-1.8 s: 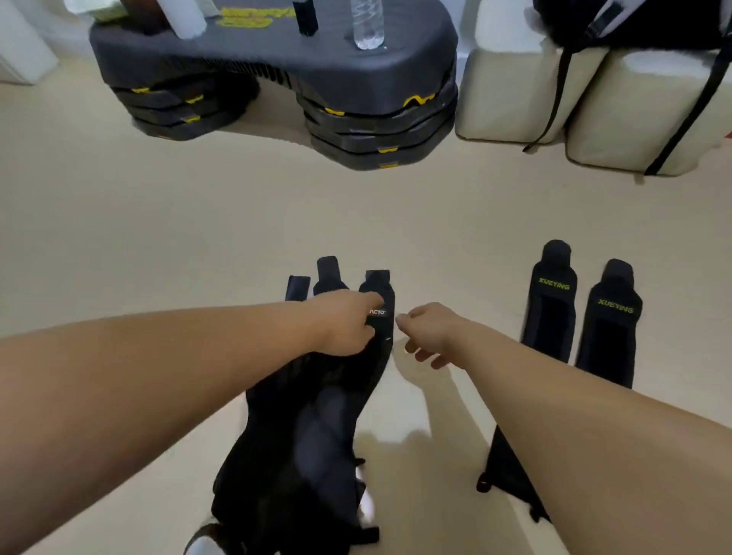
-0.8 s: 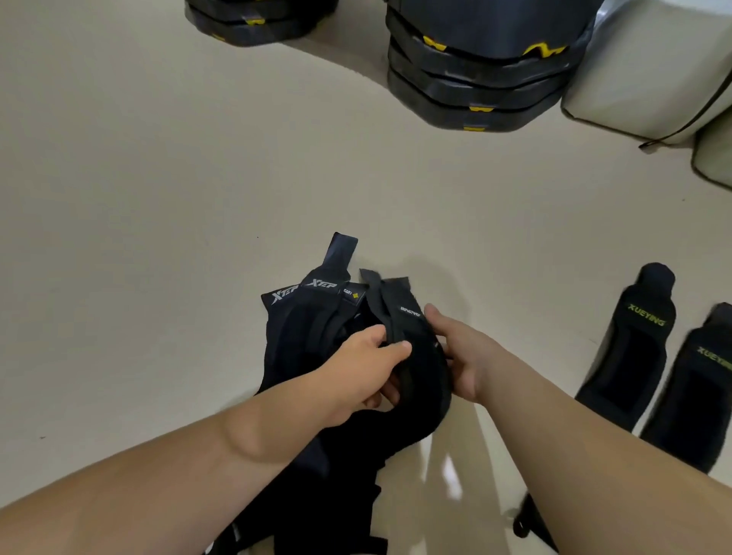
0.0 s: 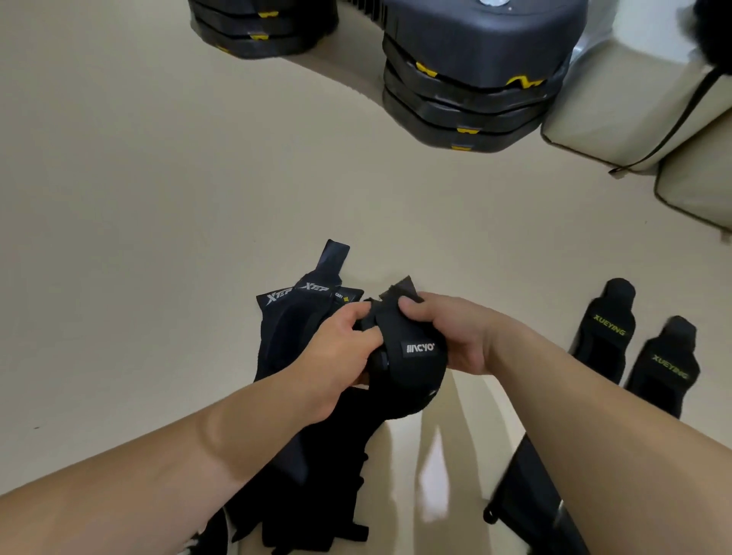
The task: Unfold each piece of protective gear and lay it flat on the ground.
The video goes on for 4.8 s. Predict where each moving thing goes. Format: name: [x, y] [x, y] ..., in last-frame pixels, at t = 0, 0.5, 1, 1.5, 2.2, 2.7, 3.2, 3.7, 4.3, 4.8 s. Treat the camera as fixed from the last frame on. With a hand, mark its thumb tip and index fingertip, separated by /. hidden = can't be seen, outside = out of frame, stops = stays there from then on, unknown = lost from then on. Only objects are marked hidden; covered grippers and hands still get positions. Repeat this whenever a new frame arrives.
black MCYO wrist wraps: [406, 372] [396, 425] hidden hidden hidden hidden hidden hidden hidden hidden
left hand: [391, 325]/[396, 308] [400, 243]/[398, 279] unknown
right hand: [398, 304]/[384, 311] [420, 183]/[410, 208] unknown

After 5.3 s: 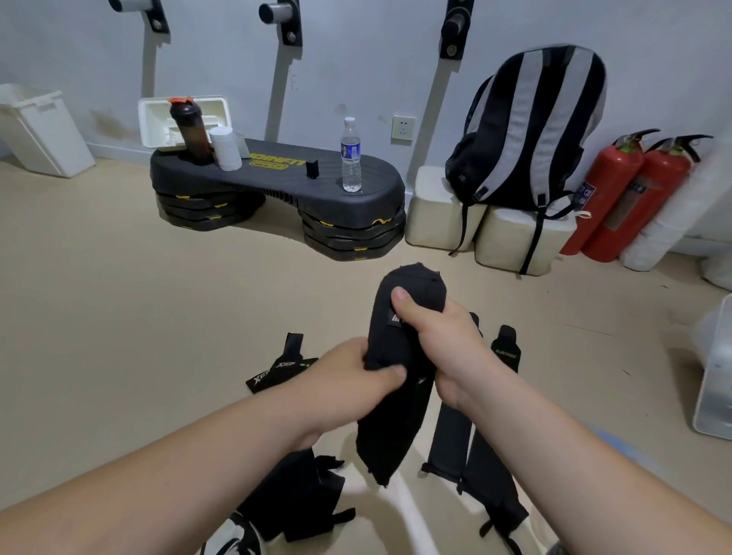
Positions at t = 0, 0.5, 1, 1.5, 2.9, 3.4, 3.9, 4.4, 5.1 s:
black MCYO wrist wraps: [403, 372] [389, 381] [405, 363] [406, 385] [398, 371] [401, 378] [405, 371] [385, 362] [385, 362]
black XTEP wrist wraps: [280, 375] [280, 375] [280, 375] [280, 375] [280, 375] [280, 375] [280, 375] [281, 393] [288, 390]
left hand: [402, 361]/[408, 360] [379, 316]/[381, 316] [383, 358]/[394, 354] [392, 427]/[403, 410] [381, 427]/[372, 406] [382, 421]/[381, 410] [382, 435]/[385, 430] [290, 373]/[293, 363] [313, 389]/[314, 371]
right hand: [394, 290]/[387, 294] [379, 309]/[369, 306] [418, 277]/[408, 269] [413, 309]/[403, 319] [412, 390]/[412, 378] [413, 393]/[423, 375] [403, 404]/[409, 390] [341, 362]/[338, 369] [314, 361]/[311, 379]

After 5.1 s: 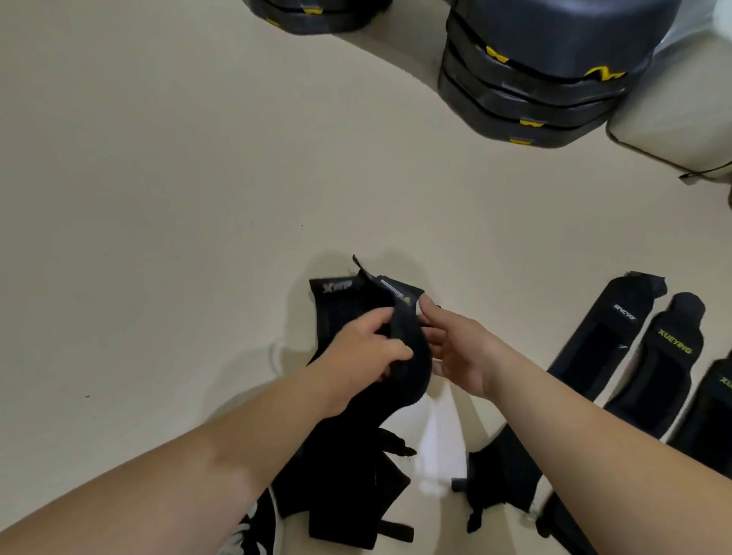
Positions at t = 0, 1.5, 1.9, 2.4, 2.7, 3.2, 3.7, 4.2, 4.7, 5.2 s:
black XTEP wrist wraps: [372, 372] [412, 386] [409, 392] [424, 390] [439, 440] hidden hidden hidden hidden hidden
left hand: [406, 352]/[415, 320] [381, 325]/[371, 303] [391, 348]/[368, 345] [398, 337]/[400, 328] [430, 341]/[415, 311] unknown
right hand: [417, 302]/[402, 325] [450, 350]/[447, 336] [420, 329]/[414, 332] [428, 313]/[413, 318] [446, 309]/[433, 301] unknown

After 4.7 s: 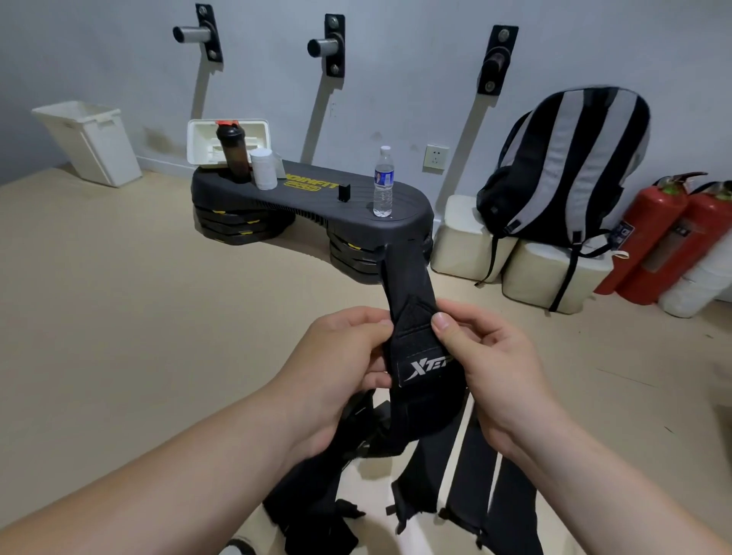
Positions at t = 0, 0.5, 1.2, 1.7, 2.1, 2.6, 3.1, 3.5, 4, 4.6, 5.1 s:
black XTEP wrist wraps: [426, 395] [431, 412] [433, 400] [474, 387] [481, 397] [492, 397] [515, 405] [435, 436] [383, 387] [396, 393] [395, 400]
left hand: [387, 333]/[409, 334] [399, 322]/[423, 342] [403, 303]/[417, 319] [458, 383]/[459, 377] [449, 337]/[447, 348] [461, 323]/[461, 329] [475, 400]/[463, 411] [411, 429]/[393, 431] [361, 395]/[364, 392] [381, 443]/[373, 427] [376, 474]/[369, 464]
right hand: [436, 320]/[429, 304] [439, 323]/[427, 330] [421, 328]/[402, 321] [490, 295]/[477, 291] [479, 303]/[444, 316] [472, 311]/[443, 317] [563, 305]/[546, 310] [480, 367]/[489, 352] [421, 369]/[438, 333] [418, 394]/[440, 366] [401, 416]/[408, 396]

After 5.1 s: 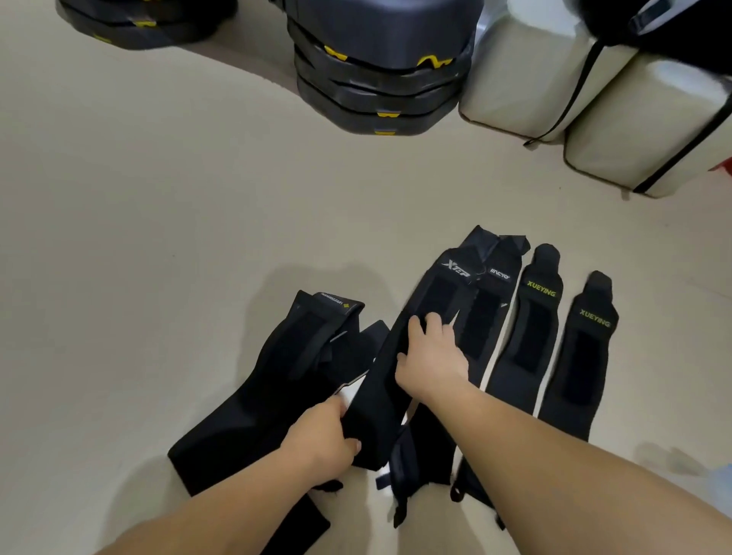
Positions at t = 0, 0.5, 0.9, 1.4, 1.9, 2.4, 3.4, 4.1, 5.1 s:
black XTEP wrist wraps: [400, 349] [387, 362] [382, 361] [379, 357] [332, 347] stops
black Manueklear and Bokers wrist wraps: [269, 395] [269, 395] [290, 410] [280, 417] [296, 416] [305, 422] [313, 426] [312, 419] [314, 408]
left hand: [360, 438]/[349, 423] [349, 411]/[340, 410] [287, 335]/[262, 319] [264, 371]/[247, 371] [266, 381]/[270, 329] [231, 378]/[221, 363] [239, 381]/[247, 362] [260, 351]/[262, 367] [251, 343]/[265, 346]
right hand: [402, 350]/[415, 318] [402, 360]/[431, 311] [375, 349]/[381, 331] [375, 365]/[385, 336] [306, 314]/[309, 347] [301, 352]/[290, 342] [315, 341]/[308, 351] [319, 311]/[314, 325] [288, 312]/[281, 328]

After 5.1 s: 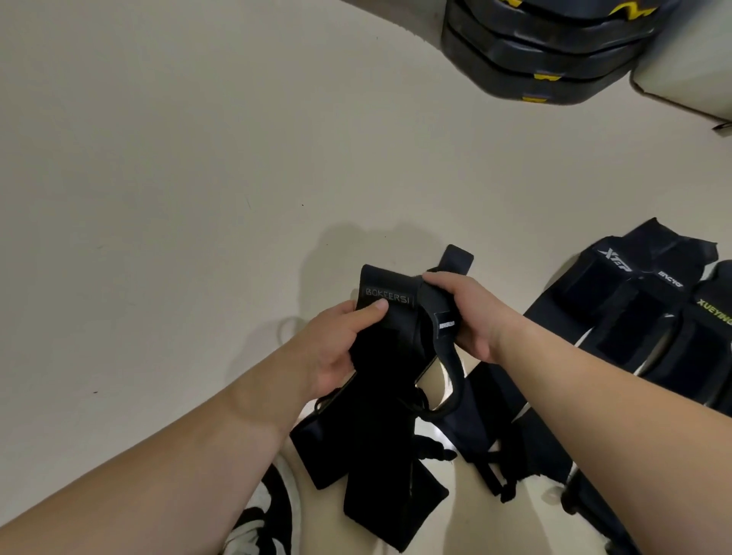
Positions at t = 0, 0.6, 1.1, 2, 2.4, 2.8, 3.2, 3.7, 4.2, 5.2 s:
black Manueklear and Bokers wrist wraps: [395, 378] [407, 376] [401, 375] [404, 371] [415, 405] hidden hidden hidden hidden hidden
left hand: [386, 302]/[393, 308] [395, 319]/[418, 307] [389, 341]/[395, 332] [374, 285]/[392, 324] [419, 286]/[427, 301] unknown
right hand: [421, 278]/[405, 293] [434, 305]/[415, 313] [420, 300]/[409, 301] [450, 276]/[426, 285] [489, 280]/[453, 290] unknown

